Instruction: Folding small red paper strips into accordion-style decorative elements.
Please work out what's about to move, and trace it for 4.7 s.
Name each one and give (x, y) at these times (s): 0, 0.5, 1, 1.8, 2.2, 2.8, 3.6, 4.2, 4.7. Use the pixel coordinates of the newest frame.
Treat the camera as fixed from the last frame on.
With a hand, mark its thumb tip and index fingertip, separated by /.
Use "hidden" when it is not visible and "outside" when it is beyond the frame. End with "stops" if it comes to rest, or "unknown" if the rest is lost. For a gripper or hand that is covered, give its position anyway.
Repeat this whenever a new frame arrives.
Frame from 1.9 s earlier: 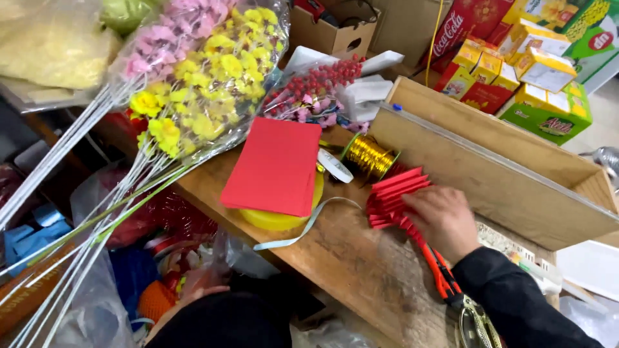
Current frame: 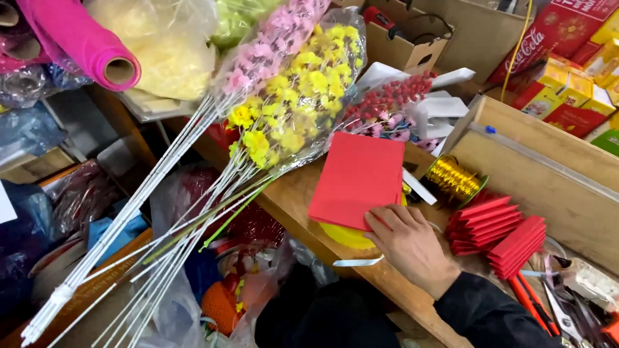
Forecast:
red paper sheet: (359, 180) (357, 182) (432, 311) (433, 328) (440, 345) outside (464, 345) outside outside
right hand: (367, 234)/(368, 217) (370, 231)/(375, 230) outside outside outside outside outside outside outside

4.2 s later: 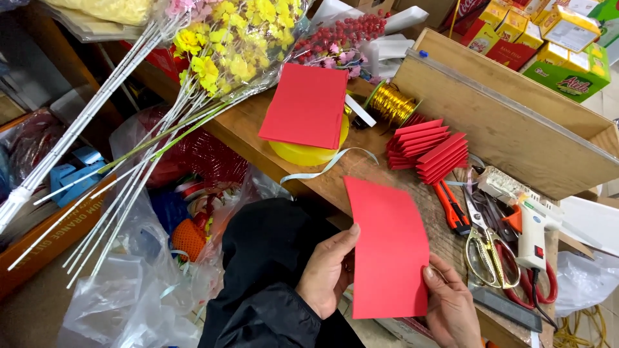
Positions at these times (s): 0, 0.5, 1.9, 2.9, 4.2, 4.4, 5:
red paper sheet: (389, 247) (383, 257) (417, 237) (375, 204) (388, 194) (388, 192) (389, 185)
left hand: (356, 230)/(375, 235) (345, 222)/(369, 229) (340, 83)/(321, 43) (368, 241)/(370, 229) (362, 231)/(369, 234) (358, 225)/(364, 233) (374, 216)/(372, 220)
right hand: (427, 272)/(429, 255) (417, 276)/(416, 259) (446, 268)/(449, 259) (382, 171)/(388, 157) (403, 252)/(407, 234) (402, 244)/(404, 231) (404, 233)/(404, 221)

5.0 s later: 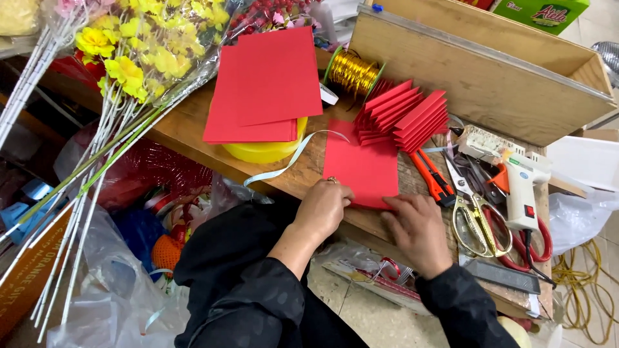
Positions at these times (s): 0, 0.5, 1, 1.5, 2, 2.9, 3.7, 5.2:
red paper sheet: (362, 166) (362, 165) (361, 165) (361, 167) (362, 165) (364, 169) (364, 169) (390, 210)
left hand: (352, 201)/(351, 205) (356, 214)/(353, 201) (392, 255)/(356, 202) (394, 253)/(352, 202) (394, 252)/(352, 201) (409, 254)/(371, 203) (363, 247)/(323, 198) (329, 232)/(322, 198)
right hand: (383, 217)/(382, 204) (347, 245)/(359, 204) (354, 243)/(358, 206) (355, 243)/(357, 205) (354, 243)/(358, 206) (386, 254)/(401, 210) (387, 257)/(404, 211) (444, 255)/(448, 243)

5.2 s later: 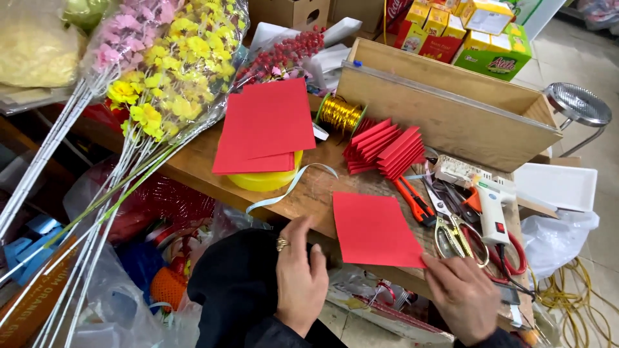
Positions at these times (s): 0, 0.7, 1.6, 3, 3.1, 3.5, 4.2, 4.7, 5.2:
red paper sheet: (374, 229) (356, 196) stops
left hand: (319, 245)/(313, 216) (352, 229)/(354, 228) (354, 230)/(347, 231) (359, 264)/(356, 230) (359, 266)/(356, 230) (357, 267)/(356, 230) (356, 272)/(356, 230) (355, 273)/(356, 231) (368, 254)/(373, 225)
right hand: (424, 267)/(426, 256) (385, 238)/(384, 228) (377, 228)/(375, 224) (364, 247)/(364, 229) (364, 247)/(364, 229) (364, 249)/(364, 228) (365, 247)/(365, 228) (387, 251)/(389, 230) (394, 250)/(395, 233)

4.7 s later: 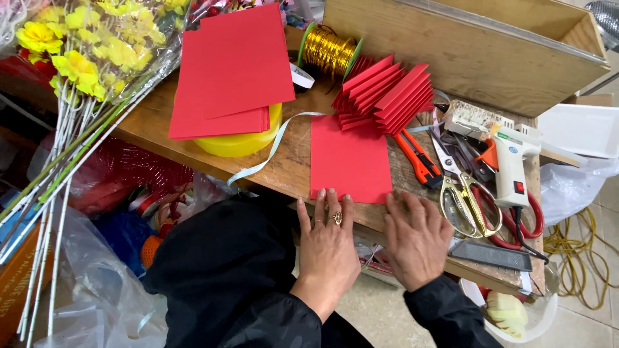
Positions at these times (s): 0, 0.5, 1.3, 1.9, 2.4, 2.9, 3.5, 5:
red paper sheet: (349, 160) (350, 159) (352, 170) (401, 168) (347, 184) (339, 168) (350, 167) (353, 160)
left hand: (346, 245)/(346, 198) (361, 223)/(367, 189) (320, 221)/(318, 197) (310, 221)/(309, 187) (339, 242)/(332, 209) (335, 203)/(336, 187) (346, 200)/(353, 191) (352, 199)/(348, 200)
right hand: (382, 220)/(385, 196) (390, 219)/(392, 199) (386, 236)/(395, 211) (406, 240)/(414, 223) (378, 233)/(371, 214) (372, 208)/(373, 198) (381, 193)/(378, 188) (374, 206)/(374, 187)

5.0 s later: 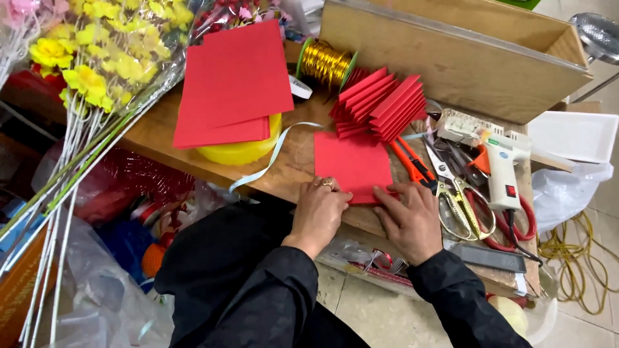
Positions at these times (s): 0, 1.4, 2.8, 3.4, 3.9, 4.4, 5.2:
left hand: (352, 204)/(347, 205) (331, 206)/(325, 204) (326, 211)/(321, 204) (328, 212)/(320, 201) (318, 237)/(319, 202) (342, 241)/(344, 205) (344, 246)/(343, 206)
right hand: (373, 210)/(372, 193) (353, 228)/(353, 202) (355, 233)/(353, 199) (376, 223)/(381, 180) (349, 238)/(347, 204) (352, 237)/(348, 206) (386, 225)/(386, 200)

